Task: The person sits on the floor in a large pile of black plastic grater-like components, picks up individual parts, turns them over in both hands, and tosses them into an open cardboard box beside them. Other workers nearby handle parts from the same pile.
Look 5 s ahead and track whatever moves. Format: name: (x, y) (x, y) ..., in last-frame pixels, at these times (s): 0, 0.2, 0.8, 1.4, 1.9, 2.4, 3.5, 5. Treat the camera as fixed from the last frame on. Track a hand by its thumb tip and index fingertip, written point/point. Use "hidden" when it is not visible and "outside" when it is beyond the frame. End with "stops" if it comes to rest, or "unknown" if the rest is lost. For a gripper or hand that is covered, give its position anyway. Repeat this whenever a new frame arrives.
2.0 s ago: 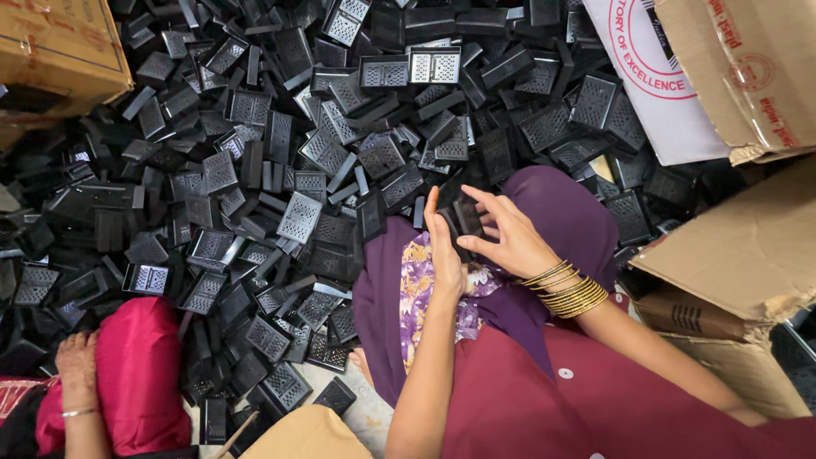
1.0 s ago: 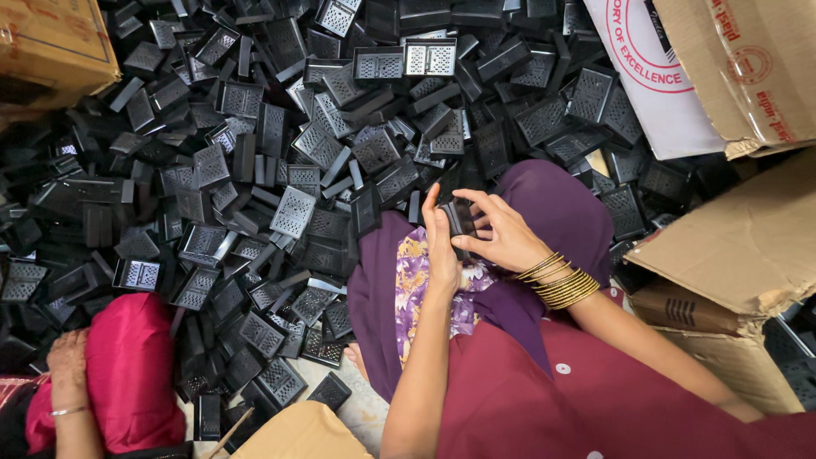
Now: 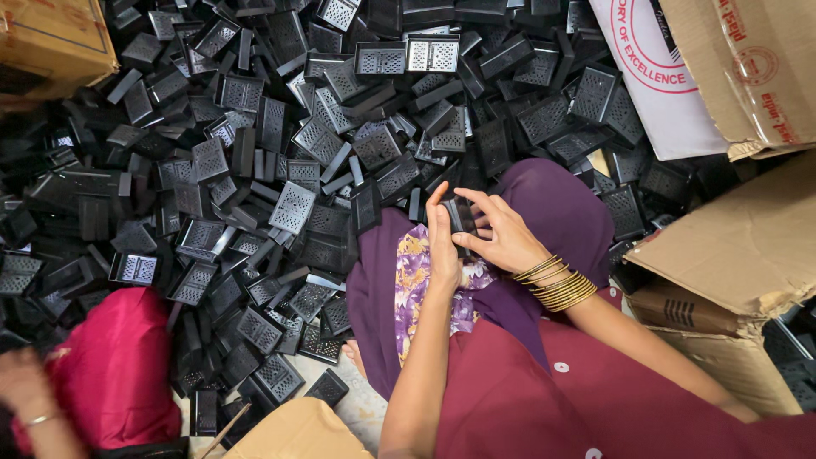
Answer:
black plastic grater case: (459, 218) (461, 220) (459, 218) (463, 214) (445, 252) outside hidden hidden
black plastic grater half: hidden hidden hidden hidden hidden hidden (523, 152) (545, 192)
left hand: (436, 206)/(445, 184) (440, 206)/(450, 186) (464, 210)/(449, 188) (450, 210)/(438, 185) (375, 234)/(417, 248) (375, 220)/(414, 213) (427, 205)/(442, 208) (310, 210)/(283, 177)
right hand: (457, 241)/(460, 190) (459, 243)/(463, 193) (462, 244)/(462, 193) (472, 234)/(482, 185) (468, 269)/(460, 246) (638, 311)/(599, 299) (550, 134)/(547, 128) (533, 222)/(555, 199)

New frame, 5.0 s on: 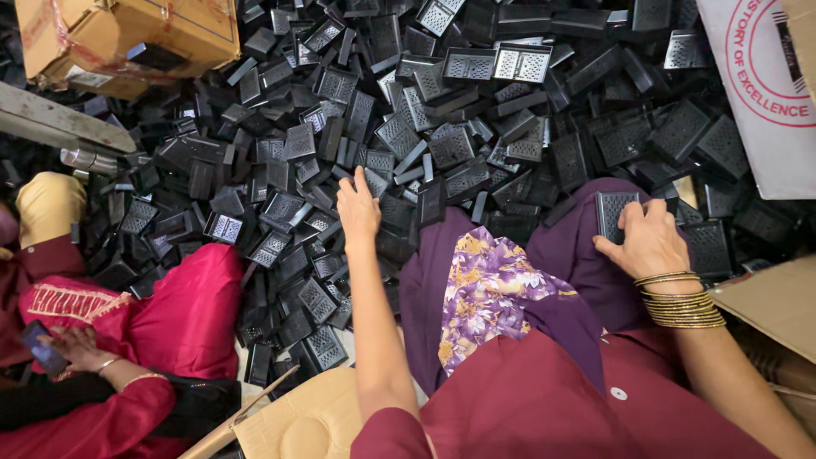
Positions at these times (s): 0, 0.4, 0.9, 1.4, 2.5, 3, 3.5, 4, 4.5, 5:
black plastic grater half: (617, 215) (617, 214) (599, 192) (534, 212) (519, 232) (519, 235) (521, 238) (521, 240) (525, 244) (518, 245)
black perforated grater half: (372, 184) (378, 170) (382, 177) (537, 225) (540, 221) (540, 224) (540, 228) (536, 229) stops
left hand: (376, 200)/(357, 166) (388, 182)/(356, 161) (394, 187)/(356, 169) (474, 214)/(503, 191) (482, 212)/(494, 187) (496, 217)/(503, 188) (497, 220)/(504, 191) (493, 217)/(503, 192) (505, 215)/(501, 192) (469, 218)/(497, 227)
right hand: (598, 245)/(627, 225) (600, 244)/(628, 220) (592, 223)/(615, 178) (533, 248)/(532, 195) (514, 267)/(522, 202) (517, 268)/(519, 205) (518, 259)/(520, 209) (515, 260)/(521, 209) (516, 263)/(522, 209) (537, 265)/(538, 241)

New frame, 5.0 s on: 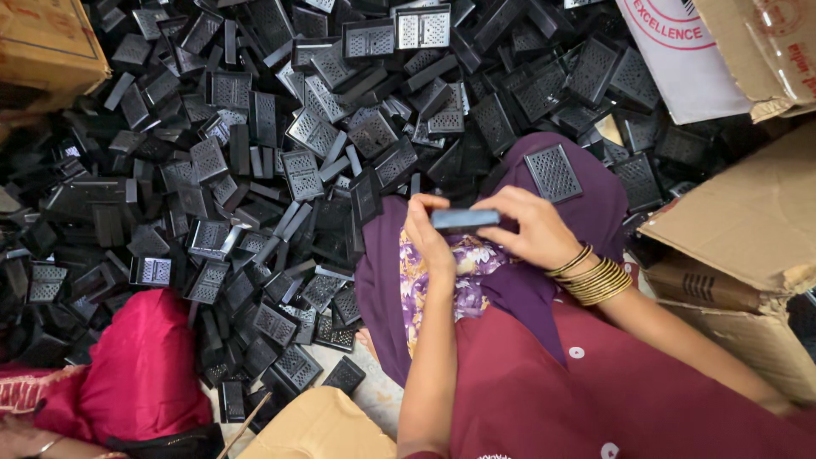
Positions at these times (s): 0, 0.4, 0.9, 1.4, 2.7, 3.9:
black plastic grater half: (464, 219) (443, 237) (606, 296) hidden hidden hidden
black perforated grater half: (464, 222) (443, 240) (606, 299) hidden hidden hidden
black perforated grater half: (553, 173) (553, 173) (553, 173) (549, 165) (466, 190) (480, 173)
black perforated grater half: hidden hidden hidden hidden (459, 228) (449, 203)
left hand: (409, 204)/(440, 205) (370, 227)/(415, 234) (359, 234)/(396, 206) (431, 189)/(410, 184) (395, 203)/(438, 182) (417, 194)/(431, 163)
right hand: (487, 235)/(482, 210) (474, 253)/(464, 228) (612, 221)/(594, 261) (538, 190)/(564, 160) (470, 216)/(469, 168) (481, 203)/(488, 151)

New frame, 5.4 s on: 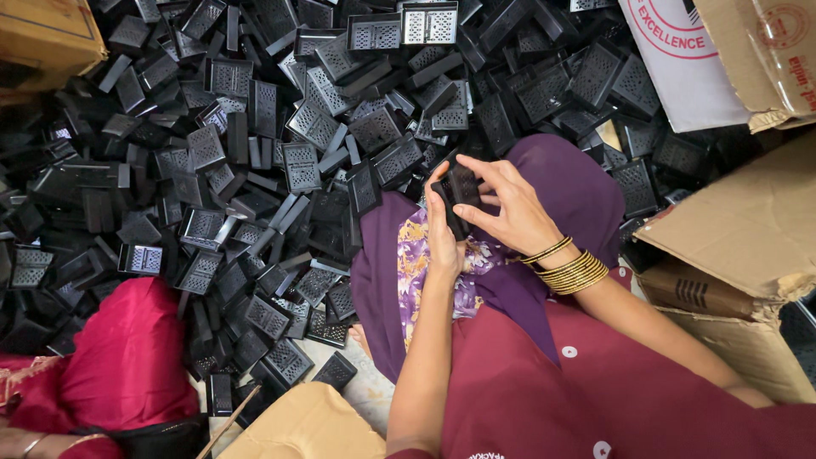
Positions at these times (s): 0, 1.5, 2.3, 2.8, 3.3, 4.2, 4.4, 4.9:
black perforated grater half: (462, 191) (450, 200) (440, 230) hidden hidden hidden hidden hidden
black perforated grater half: (450, 207) (448, 204) (440, 232) hidden hidden hidden hidden hidden
shiny black grater half: (430, 26) (430, 26) (430, 26) (430, 26) (430, 26) (452, 168) (450, 179) (425, 186)
black plastic grater half: hidden hidden hidden hidden hidden (459, 165) (457, 174) (493, 120)
left hand: (430, 192)/(445, 167) (409, 193)/(431, 168) (370, 213)/(411, 224) (377, 184)/(419, 174) (435, 189)/(440, 174) (411, 167)/(443, 142) (418, 163)/(442, 137) (390, 171)/(414, 151)
right hand: (459, 213)/(461, 157) (459, 221)/(464, 162) (464, 249)/(460, 228) (556, 280)/(483, 237) outside (468, 157)/(453, 152) (460, 177)/(463, 145) (495, 147)/(500, 89)

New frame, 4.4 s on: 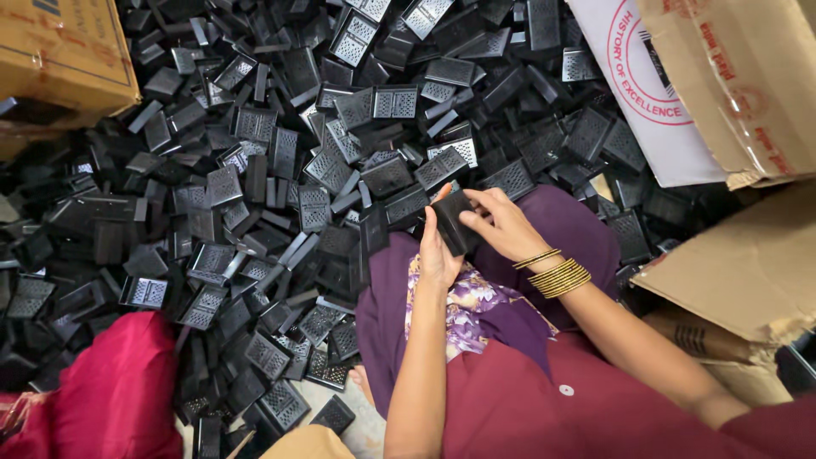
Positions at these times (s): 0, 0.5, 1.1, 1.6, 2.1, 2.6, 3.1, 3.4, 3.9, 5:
shiny black grater half: (455, 222) (430, 228) (428, 230) (430, 231) (453, 231) (451, 221) (446, 226) stops
black plastic grater half: hidden hidden hidden (390, 71) (446, 193) (458, 217) (450, 222) stops
black plastic grater half: (460, 218) (494, 170) hidden hidden hidden hidden hidden hidden hidden hidden
left hand: (425, 206)/(447, 184) (397, 214)/(419, 196) (395, 216)/(427, 200) (401, 218)/(431, 204) (424, 215)/(421, 198) (428, 215)/(432, 203) (425, 210)/(428, 196) (417, 212)/(430, 187) (408, 211)/(420, 186) (409, 211)/(418, 188)
right hand: (463, 221)/(466, 192) (496, 195)/(502, 143) (418, 146)/(413, 126) (403, 81)/(377, 45) (461, 193)/(464, 176) (454, 245)/(458, 198) (448, 246)/(457, 221) (450, 251)/(457, 221) (445, 245)/(445, 202) (443, 247)/(438, 200)

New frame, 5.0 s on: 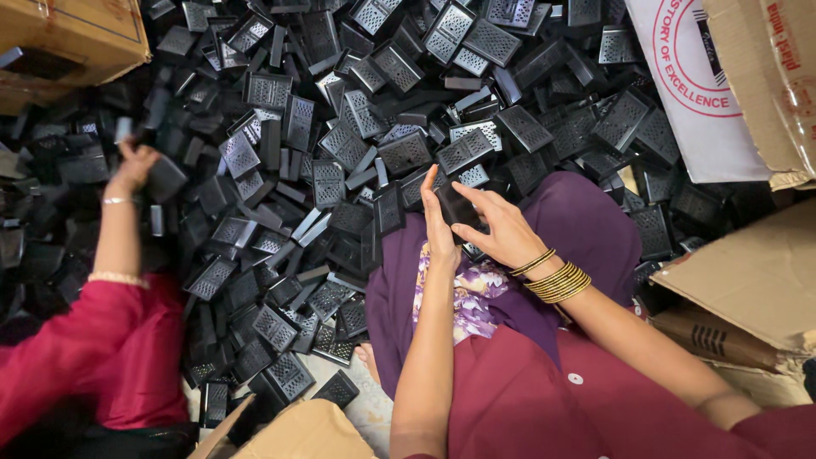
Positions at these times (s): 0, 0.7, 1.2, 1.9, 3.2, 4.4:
shiny black grater half: (459, 212) (452, 211) (439, 238) (687, 263) hidden hidden
black plastic grater half: (464, 209) (453, 210) (439, 237) (688, 260) hidden hidden
left hand: (424, 192)/(433, 168) (406, 197)/(423, 173) (378, 219)/(420, 231) (369, 222)/(414, 202) (397, 202)/(410, 207) (426, 212)/(412, 198)
right hand: (457, 231)/(456, 183) (461, 228)/(467, 186) (457, 256)/(455, 238) (675, 254)/(654, 258) (584, 168)/(633, 142) (521, 177)/(532, 150)

